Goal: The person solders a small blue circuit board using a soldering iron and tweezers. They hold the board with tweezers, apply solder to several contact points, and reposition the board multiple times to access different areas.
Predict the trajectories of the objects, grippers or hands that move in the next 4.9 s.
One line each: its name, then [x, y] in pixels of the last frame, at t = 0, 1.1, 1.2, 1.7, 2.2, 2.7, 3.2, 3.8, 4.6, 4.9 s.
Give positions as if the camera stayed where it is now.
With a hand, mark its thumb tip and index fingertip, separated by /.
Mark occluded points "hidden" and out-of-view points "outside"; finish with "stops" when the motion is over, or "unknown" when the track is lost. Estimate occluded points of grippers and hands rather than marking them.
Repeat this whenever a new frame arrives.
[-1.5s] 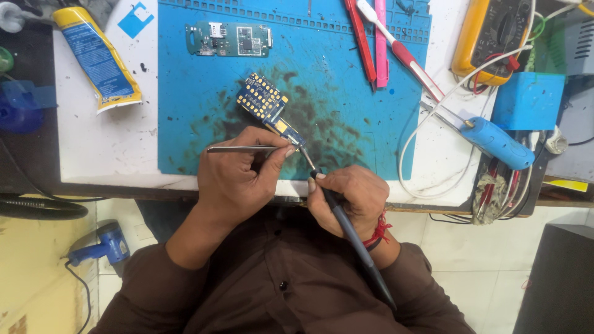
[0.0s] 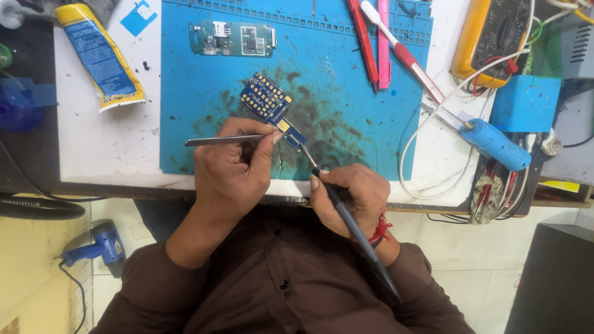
metal tweezers: [230, 139] [231, 139] [231, 138] [231, 138] [231, 138] [233, 135] [236, 130] [231, 118] [231, 126] [232, 127]
black and grey soldering iron: [347, 220] [343, 218] [345, 215] [343, 215] [342, 214] [340, 210] [340, 210] [357, 196] [340, 202] [338, 204]
right hand: [313, 179]/[326, 177] [311, 177]/[324, 174] [311, 176]/[324, 174] [310, 176]/[322, 172] [308, 177]/[322, 171] [306, 176]/[320, 168] [307, 173]/[321, 167] [323, 163]/[334, 156] [307, 169]/[318, 163] [305, 170]/[314, 165]

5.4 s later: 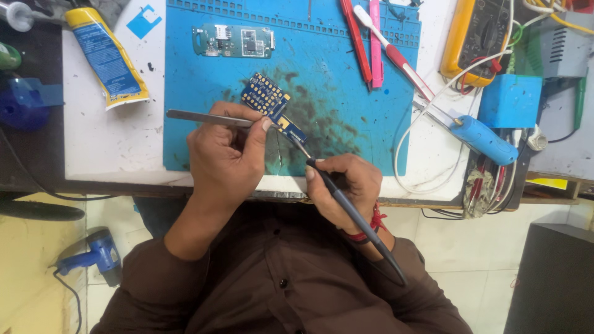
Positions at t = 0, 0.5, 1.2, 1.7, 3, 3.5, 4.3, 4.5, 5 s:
small blue circuit board: [270, 104] [275, 102] [276, 101] [274, 101] [273, 114] stops
metal tweezers: [216, 119] [231, 102] [232, 104] [231, 106] [241, 127] [252, 125] [251, 124] [251, 122] [248, 119]
black and grey soldering iron: [343, 200] [341, 197] [341, 195] [340, 195] [360, 176] [344, 195] [338, 201] stops
left hand: [267, 118]/[258, 117] [274, 112]/[265, 112] [275, 113]/[267, 112] [275, 112]/[264, 111] [282, 121]/[273, 120] [289, 125]/[279, 125] stops
right hand: [312, 167]/[323, 163] [308, 167]/[318, 161] [310, 165]/[320, 159] [309, 165]/[320, 160] [338, 141]/[349, 116] [321, 167]/[332, 155] [313, 171]/[324, 162] stops

